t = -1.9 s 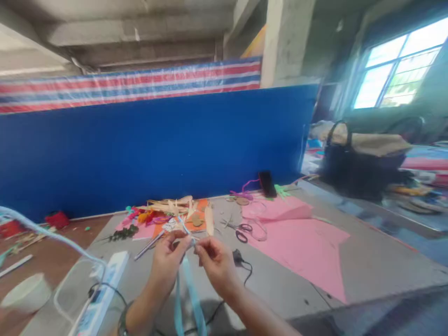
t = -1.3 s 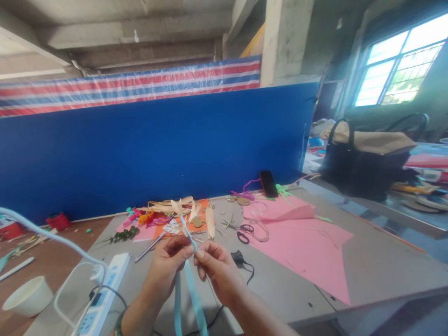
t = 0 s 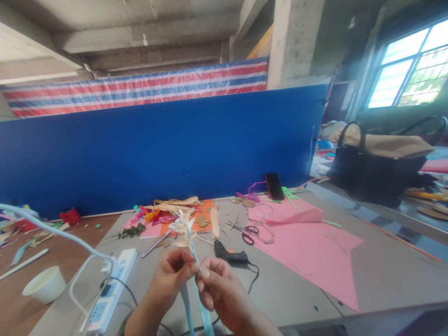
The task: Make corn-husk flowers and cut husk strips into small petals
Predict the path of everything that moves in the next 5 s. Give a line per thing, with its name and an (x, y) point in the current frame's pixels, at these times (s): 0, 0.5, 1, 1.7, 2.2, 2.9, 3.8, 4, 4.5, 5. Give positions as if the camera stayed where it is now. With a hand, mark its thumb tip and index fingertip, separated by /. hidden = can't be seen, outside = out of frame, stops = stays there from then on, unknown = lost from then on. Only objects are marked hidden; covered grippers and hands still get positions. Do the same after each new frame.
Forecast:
corn-husk flower sprig on a wire stem: (190, 241) (183, 240) (185, 242) (188, 251) (188, 248) (188, 246) (189, 246) stops
light blue ribbon tape: (204, 313) (203, 306) (203, 304) (205, 324) (205, 314) (206, 328) (206, 314) (205, 312) (206, 316) (205, 317)
left hand: (200, 265)/(189, 272) (194, 256)/(192, 264) (194, 254)/(193, 260) (195, 267)/(192, 275) (193, 262)/(189, 269) (198, 272)/(187, 279) (200, 260)/(196, 267) (201, 261)/(197, 265) (203, 262)/(194, 273) (203, 257)/(199, 264)
right hand: (202, 268)/(202, 280) (203, 273)/(196, 261) (200, 263)/(196, 269) (199, 271)/(200, 280) (197, 263)/(198, 274) (200, 277)/(201, 280) (201, 269)/(198, 275) (203, 261)/(203, 275) stops

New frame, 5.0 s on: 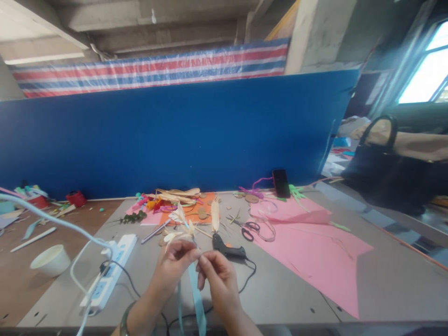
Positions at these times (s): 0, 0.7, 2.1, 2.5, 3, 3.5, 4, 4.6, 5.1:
light blue ribbon tape: (198, 306) (200, 320) (201, 316) (201, 318) (197, 324) (202, 321) (200, 324) (188, 305) (191, 319)
left hand: (201, 249)/(196, 255) (200, 258)/(193, 264) (198, 259)/(196, 265) (196, 255)/(191, 262) (198, 252)/(193, 257) (198, 249)/(192, 253) (198, 256)/(191, 260) (198, 258)/(190, 264) (195, 258)/(188, 263)
right hand: (201, 255)/(199, 268) (201, 265)/(198, 273) (200, 261)/(199, 271) (198, 263)/(197, 278) (199, 265)/(196, 264) (199, 258)/(196, 268) (199, 262)/(198, 273) (199, 263)/(196, 274) (197, 265)/(195, 278)

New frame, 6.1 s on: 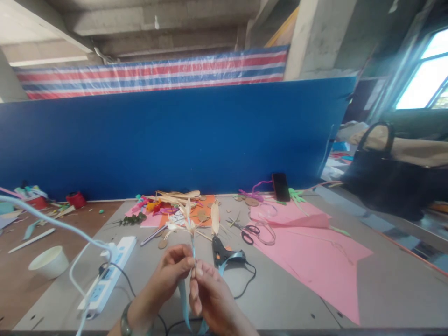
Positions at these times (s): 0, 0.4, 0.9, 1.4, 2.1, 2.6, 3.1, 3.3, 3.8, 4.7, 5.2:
corn-husk flower sprig on a wire stem: (192, 237) (190, 233) (187, 217) (191, 223) (196, 227) (197, 228) (197, 228) (195, 228) (185, 224) (183, 225) (180, 229)
light blue ribbon tape: (187, 315) (199, 320) (192, 302) (193, 305) (193, 300) (194, 304) (193, 303) (193, 303) (191, 302) stops
left hand: (195, 259)/(189, 264) (192, 247)/(190, 248) (190, 229)/(190, 234) (196, 238)/(194, 242) (200, 243)/(198, 248) stops
right hand: (196, 265)/(195, 279) (195, 260)/(193, 268) (220, 241)/(218, 242) (194, 227)/(196, 228) (196, 232)/(200, 231) (197, 230)/(202, 231) (197, 230)/(202, 232) (198, 227)/(202, 228) (192, 239)/(195, 240) (193, 233)/(196, 241) (191, 239)/(194, 247)

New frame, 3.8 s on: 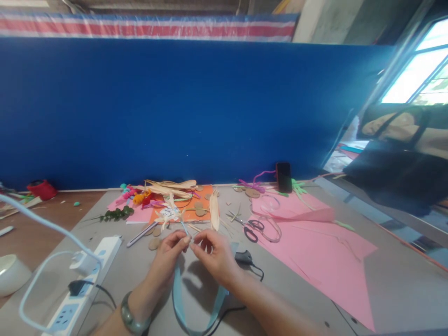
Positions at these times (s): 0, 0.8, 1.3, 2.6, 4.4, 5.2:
corn-husk flower sprig on a wire stem: (182, 225) (180, 227) (176, 233) (175, 226) stops
light blue ribbon tape: (193, 330) (193, 329) (190, 334) (187, 313) (208, 285) (203, 279)
black hot glue gun: (242, 258) (242, 258) (242, 258) (242, 258) (258, 226) (205, 242)
right hand: (192, 243)/(195, 244) (193, 239)/(196, 246) (191, 249)/(195, 256) (193, 244)/(198, 234) (258, 238)/(267, 249) (206, 250)/(213, 259)

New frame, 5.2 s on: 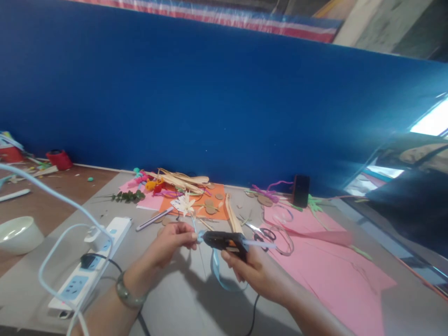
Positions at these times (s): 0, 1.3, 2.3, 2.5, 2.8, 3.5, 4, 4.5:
corn-husk flower sprig on a wire stem: (190, 217) (191, 217) (191, 218) (191, 218) (191, 217) (190, 216) (191, 217) (197, 228)
light blue ribbon tape: (220, 280) (219, 284) (219, 284) (218, 283) (219, 284) (227, 289) (227, 287) (238, 279)
black hot glue gun: (227, 243) (223, 245) (223, 249) (222, 247) (223, 249) (297, 282) (303, 287) (311, 293)
right hand: (226, 251)/(228, 261) (221, 250)/(227, 262) (222, 254)/(225, 262) (222, 254)/(225, 261) (223, 259)/(224, 263) (314, 292)/(305, 285) (259, 262)/(251, 240) (210, 245)/(208, 246)

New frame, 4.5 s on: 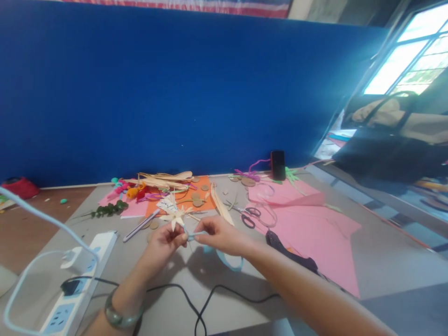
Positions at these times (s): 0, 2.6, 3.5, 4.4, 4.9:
light blue ribbon tape: (225, 261) (200, 272) (197, 271) stops
right hand: (195, 237)/(195, 238) (194, 242)/(195, 243) (192, 248)/(194, 253) (190, 251)/(193, 256) (193, 251)/(196, 256)

